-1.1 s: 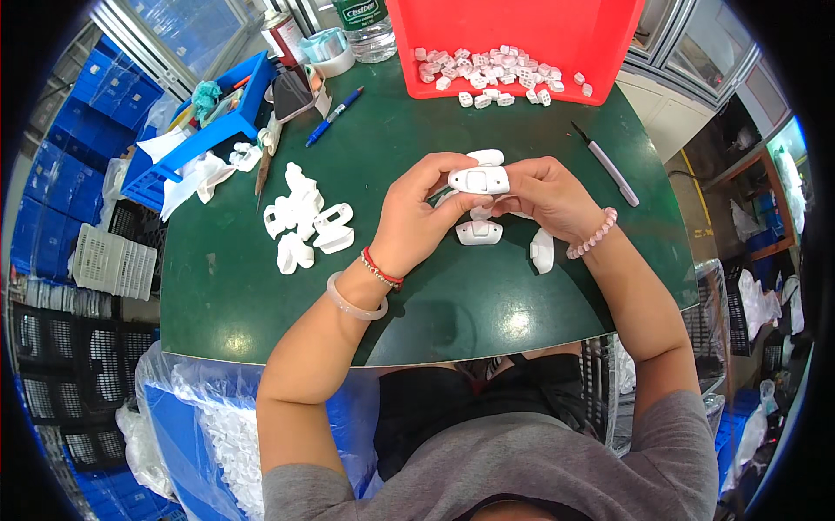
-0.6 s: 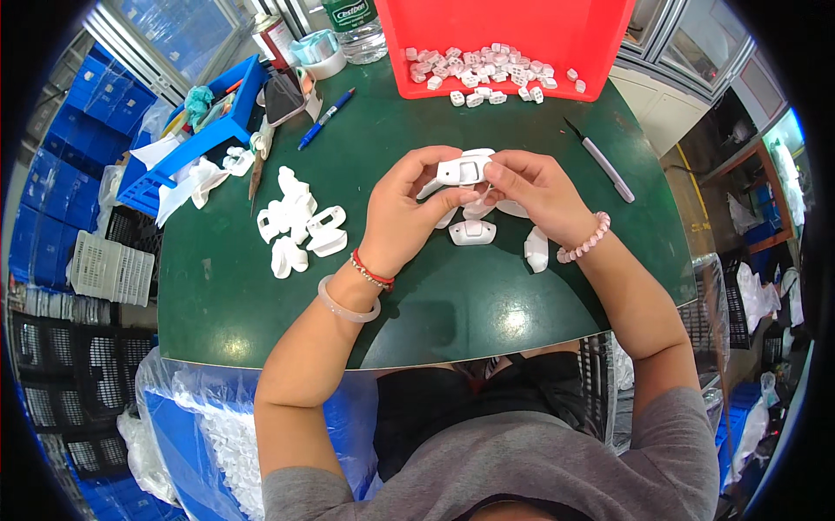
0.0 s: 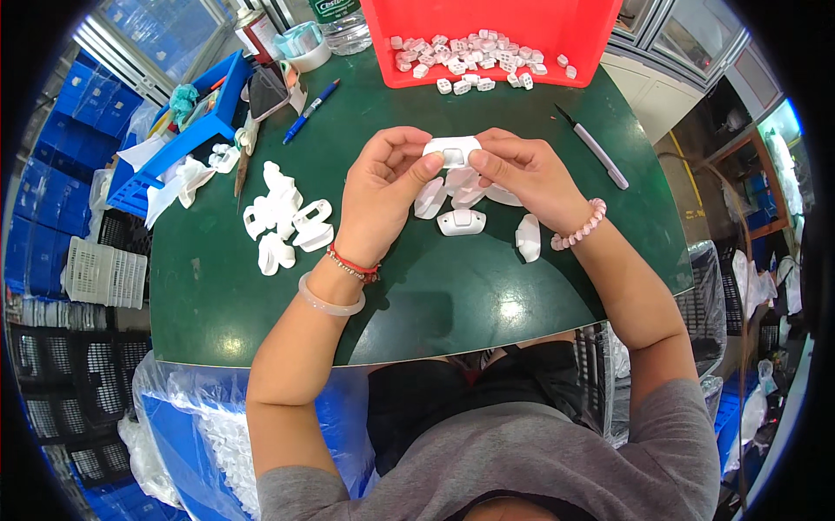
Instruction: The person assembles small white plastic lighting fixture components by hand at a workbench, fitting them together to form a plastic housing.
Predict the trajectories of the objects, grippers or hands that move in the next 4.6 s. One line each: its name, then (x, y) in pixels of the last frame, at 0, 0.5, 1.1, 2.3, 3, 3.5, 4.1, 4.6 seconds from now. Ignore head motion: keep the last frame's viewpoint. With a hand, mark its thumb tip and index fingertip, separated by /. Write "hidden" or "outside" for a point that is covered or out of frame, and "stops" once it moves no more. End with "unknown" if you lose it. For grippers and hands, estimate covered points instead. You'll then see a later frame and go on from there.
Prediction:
white plastic housing: (451, 151) (451, 157) (452, 162) (454, 151) (460, 153) (426, 131) (438, 139) (440, 136)
grey utility knife: (595, 148) (595, 148) (595, 148) (595, 148) (595, 148) (573, 127) (496, 149) (492, 153)
left hand: (437, 157)/(428, 137) (435, 160)/(428, 140) (434, 162)/(429, 145) (436, 159)/(446, 161) (440, 164)/(449, 154) (411, 146)/(418, 137) (429, 155)/(430, 143) (431, 157)/(434, 146)
right hand: (473, 160)/(461, 157) (483, 153)/(462, 157) (482, 156)/(460, 166) (479, 154)/(462, 157) (481, 155)/(471, 141) (577, 130)/(589, 127) (479, 157)/(488, 148) (476, 161)/(485, 150)

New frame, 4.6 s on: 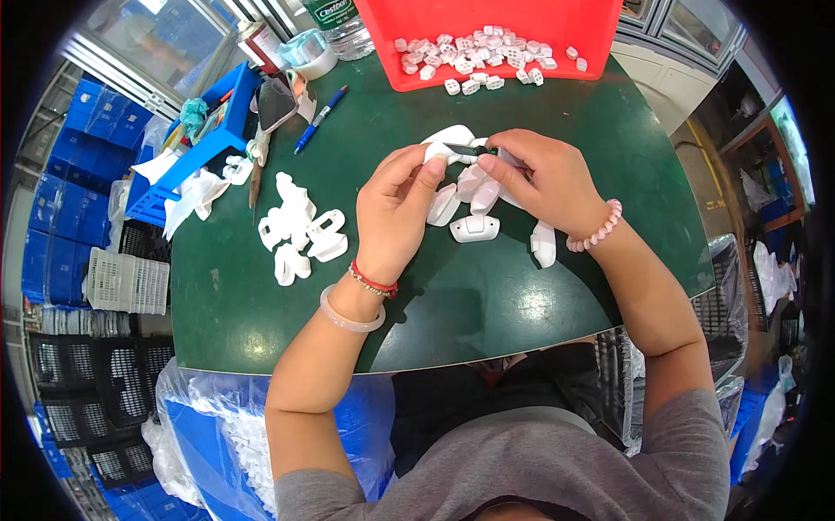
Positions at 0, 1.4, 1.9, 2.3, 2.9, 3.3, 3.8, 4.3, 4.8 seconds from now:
white plastic housing: (447, 141) (447, 137) (447, 136) (442, 142) (436, 151) (433, 143) (442, 156) (451, 170) (451, 170)
grey utility knife: (501, 156) (502, 156) (502, 157) (503, 156) (541, 125) (567, 114) (604, 114) (623, 137) (623, 137)
right hand: (486, 165)/(495, 153) (486, 164)/(494, 154) (485, 167)/(494, 157) (486, 162)/(494, 155) (532, 122)/(546, 127) (561, 114)/(572, 119) (610, 117)/(612, 114) (524, 121)/(521, 101) (502, 93)/(508, 82)

